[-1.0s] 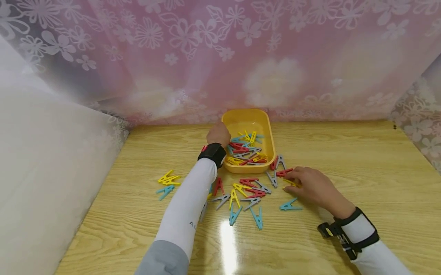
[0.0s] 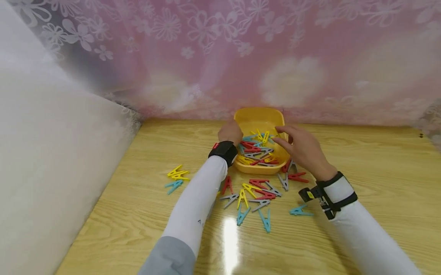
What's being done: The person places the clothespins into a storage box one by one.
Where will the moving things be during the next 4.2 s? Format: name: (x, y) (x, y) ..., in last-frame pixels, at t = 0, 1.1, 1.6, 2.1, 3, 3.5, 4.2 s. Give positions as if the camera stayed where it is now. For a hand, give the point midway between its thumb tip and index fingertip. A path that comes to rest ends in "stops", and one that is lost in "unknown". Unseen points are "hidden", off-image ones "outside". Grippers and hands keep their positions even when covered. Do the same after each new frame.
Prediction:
red clothespin: (298, 177) (297, 176) (302, 175) (300, 156) (269, 145) stops
right hand: (278, 136) (303, 177) (309, 177) (308, 160) (288, 136) (297, 160) (297, 168)

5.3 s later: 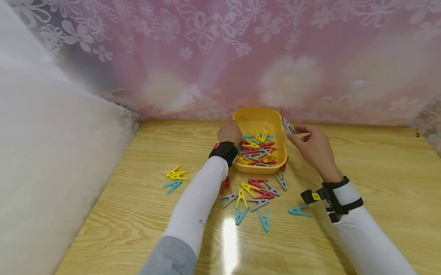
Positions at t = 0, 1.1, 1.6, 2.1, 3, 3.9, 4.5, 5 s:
red clothespin: (284, 167) (284, 167) (292, 166) (293, 168) (300, 131) hidden hidden hidden
right hand: (293, 131) (287, 151) (298, 153) (298, 163) (304, 136) (294, 145) (284, 169) (281, 176)

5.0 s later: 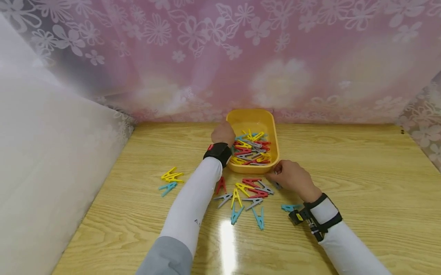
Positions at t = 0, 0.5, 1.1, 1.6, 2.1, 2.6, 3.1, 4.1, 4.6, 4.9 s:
gray clothespin: (277, 182) (287, 175) (287, 135) (261, 134) (261, 134) (261, 134) (261, 134) (261, 134) hidden hidden
blue clothespin: (289, 208) (289, 208) (289, 208) (289, 208) (289, 208) (289, 208) (289, 208) (288, 129) (260, 136) (260, 136)
right hand: (275, 176) (287, 164) (290, 125) (273, 121) (291, 146) (300, 177) (299, 203) (294, 135) (275, 120) (283, 134)

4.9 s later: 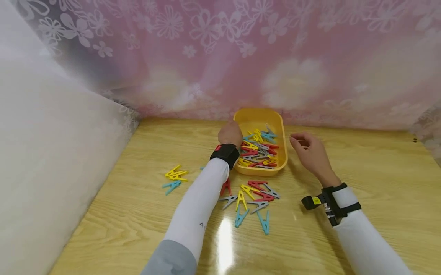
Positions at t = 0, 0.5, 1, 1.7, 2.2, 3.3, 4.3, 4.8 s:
gray clothespin: (271, 192) (271, 192) (271, 192) (271, 192) (272, 190) (289, 150) hidden hidden
right hand: (294, 137) (301, 148) (299, 155) (283, 187) (269, 191) (290, 152) (290, 129) unknown

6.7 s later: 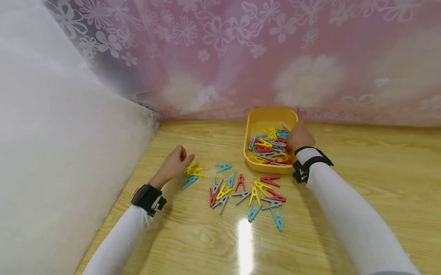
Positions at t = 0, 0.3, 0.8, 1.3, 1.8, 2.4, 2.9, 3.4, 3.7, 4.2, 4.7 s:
blue clothespin: (189, 181) (190, 181) (190, 182) (192, 178) (228, 141) hidden hidden hidden hidden hidden hidden
yellow clothespin: (191, 169) (191, 169) (191, 169) (191, 169) (191, 169) (191, 169) (191, 169) (191, 169) (191, 163) (192, 164) (193, 160)
left hand: (194, 158) (186, 180) (188, 187) (191, 182) (227, 147) (258, 127) (213, 143) (190, 164) (195, 162) (197, 164) (200, 160)

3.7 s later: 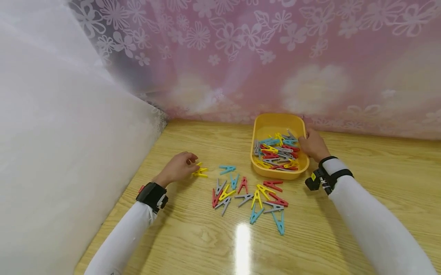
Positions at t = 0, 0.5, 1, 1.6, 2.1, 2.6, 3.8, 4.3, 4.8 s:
yellow clothespin: (198, 163) (198, 165) (200, 161) (251, 123) (271, 132) (271, 132) (271, 132) hidden hidden
yellow clothespin: (201, 173) (201, 173) (201, 173) (201, 173) (201, 173) (201, 173) (213, 155) (260, 124) (273, 131)
left hand: (201, 164) (203, 166) (206, 162) (256, 126) (258, 125) (222, 148) (220, 157) (264, 126) (270, 122)

